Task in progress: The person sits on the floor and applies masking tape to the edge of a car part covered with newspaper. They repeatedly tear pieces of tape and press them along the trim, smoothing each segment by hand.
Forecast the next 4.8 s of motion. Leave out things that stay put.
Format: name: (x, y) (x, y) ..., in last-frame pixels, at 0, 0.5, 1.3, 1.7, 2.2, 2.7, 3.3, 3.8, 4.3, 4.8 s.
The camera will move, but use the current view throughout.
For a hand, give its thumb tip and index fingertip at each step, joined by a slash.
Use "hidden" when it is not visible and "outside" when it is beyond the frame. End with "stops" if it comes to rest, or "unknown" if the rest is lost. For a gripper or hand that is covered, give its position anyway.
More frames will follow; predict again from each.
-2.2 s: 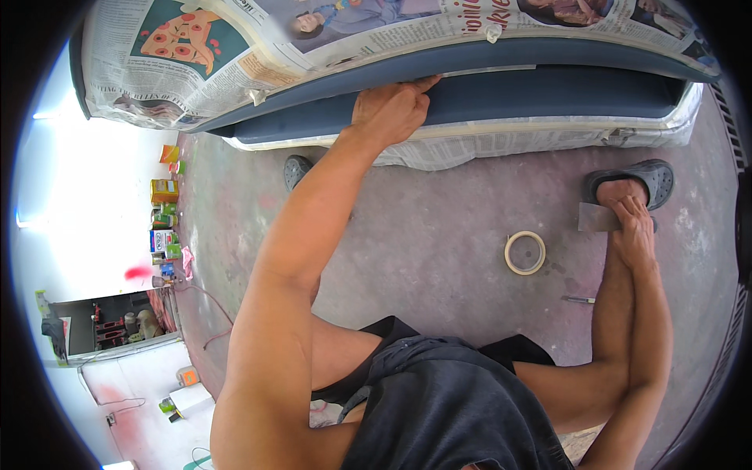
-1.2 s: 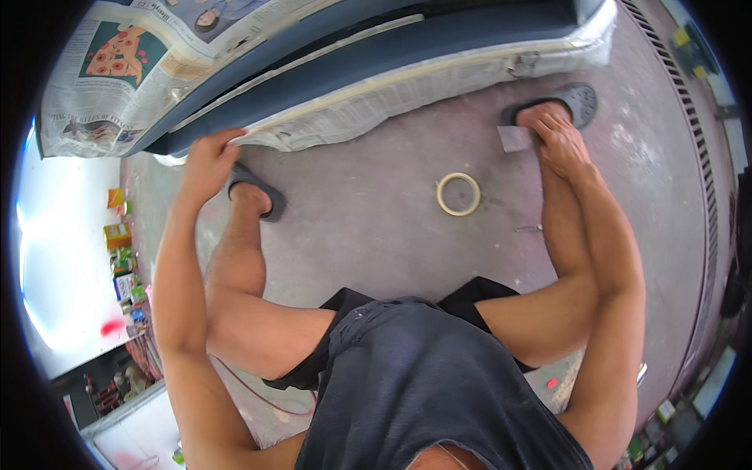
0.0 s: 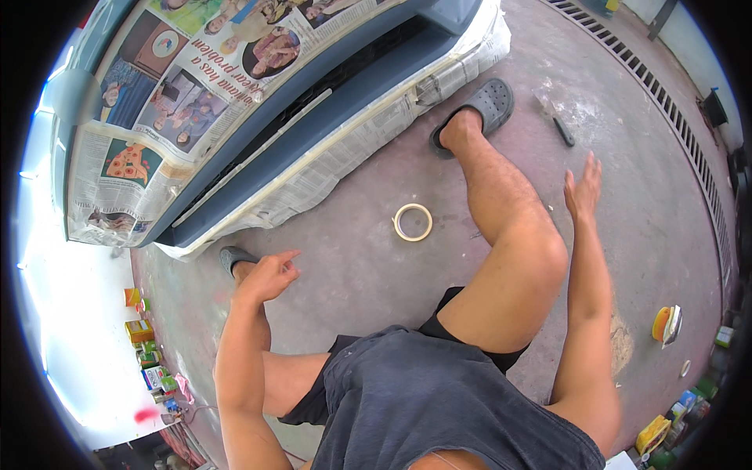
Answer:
pair of gray flip-flops: hidden hidden (431, 297) (431, 297) (443, 314) (503, 248) hidden hidden (487, 256) (487, 256)
left hand: (295, 272)/(296, 253) (306, 259)/(305, 248) (364, 290)/(349, 287) (408, 388)/(385, 399) (416, 369)/(414, 374) (476, 311)/(452, 317) (480, 267)/(463, 283) (454, 212)/(432, 233) (432, 157)/(411, 173) (368, 124)/(368, 134)
right hand: (571, 173)/(593, 154) (615, 273)/(634, 268) (610, 270)/(627, 265) (609, 274)/(624, 268) (607, 269)/(622, 267) (600, 260)/(612, 259) (595, 262)/(603, 255) (587, 259)/(593, 250) (589, 205)/(593, 198) (662, 144)/(645, 140)

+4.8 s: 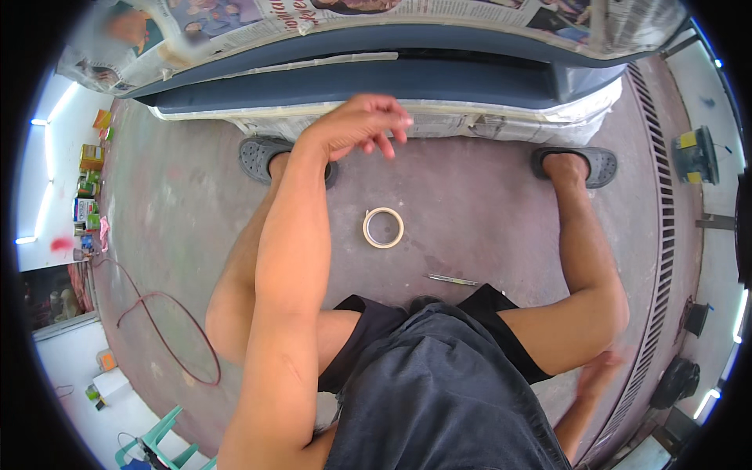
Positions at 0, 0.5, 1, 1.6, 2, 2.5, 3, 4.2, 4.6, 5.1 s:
masking tape roll: (383, 228) (383, 228) (386, 187) (426, 167) (442, 197) (429, 192) (432, 197) (434, 235) stops
short strip of masking tape: hidden hidden hidden hidden (410, 188) (393, 178) (395, 187) (384, 136) (407, 145) (403, 142)
left hand: (405, 121)/(398, 126) (356, 193)/(356, 191) (347, 174)/(350, 168) (405, 162)/(402, 156) (395, 181)/(391, 182) (410, 182)/(383, 170) (414, 188)/(384, 182) (370, 132)/(362, 131) (394, 135)/(386, 131) (390, 132)/(384, 131)
right hand: (630, 337)/(621, 317) (415, 241)/(405, 231) (392, 217)/(389, 205) (437, 198)/(434, 185) (434, 205)/(436, 192) (440, 201)/(435, 152) (426, 200)/(417, 189) (429, 151)/(425, 138) stops

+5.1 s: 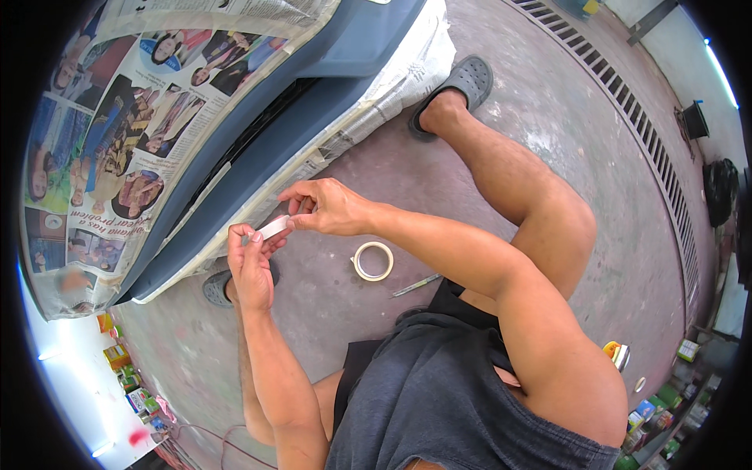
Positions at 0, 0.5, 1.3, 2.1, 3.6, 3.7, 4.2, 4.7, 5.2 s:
short strip of masking tape: (271, 228) (281, 227) (275, 216) (279, 201) (256, 173) (255, 170) (244, 160) stops
left hand: (255, 231)/(253, 232) (264, 230)/(262, 232) (256, 220)/(260, 220) (261, 214)/(264, 212) (247, 188)/(242, 182) (244, 185)/(240, 178) (234, 179)/(232, 171) (235, 183)/(231, 175) (241, 178)/(233, 170)
right hand: (291, 222)/(291, 214) (299, 216)/(300, 213) (291, 203)/(291, 196) (295, 190)/(301, 187) (272, 157)/(271, 152) (270, 154)/(268, 149) (267, 145)/(259, 146) stops

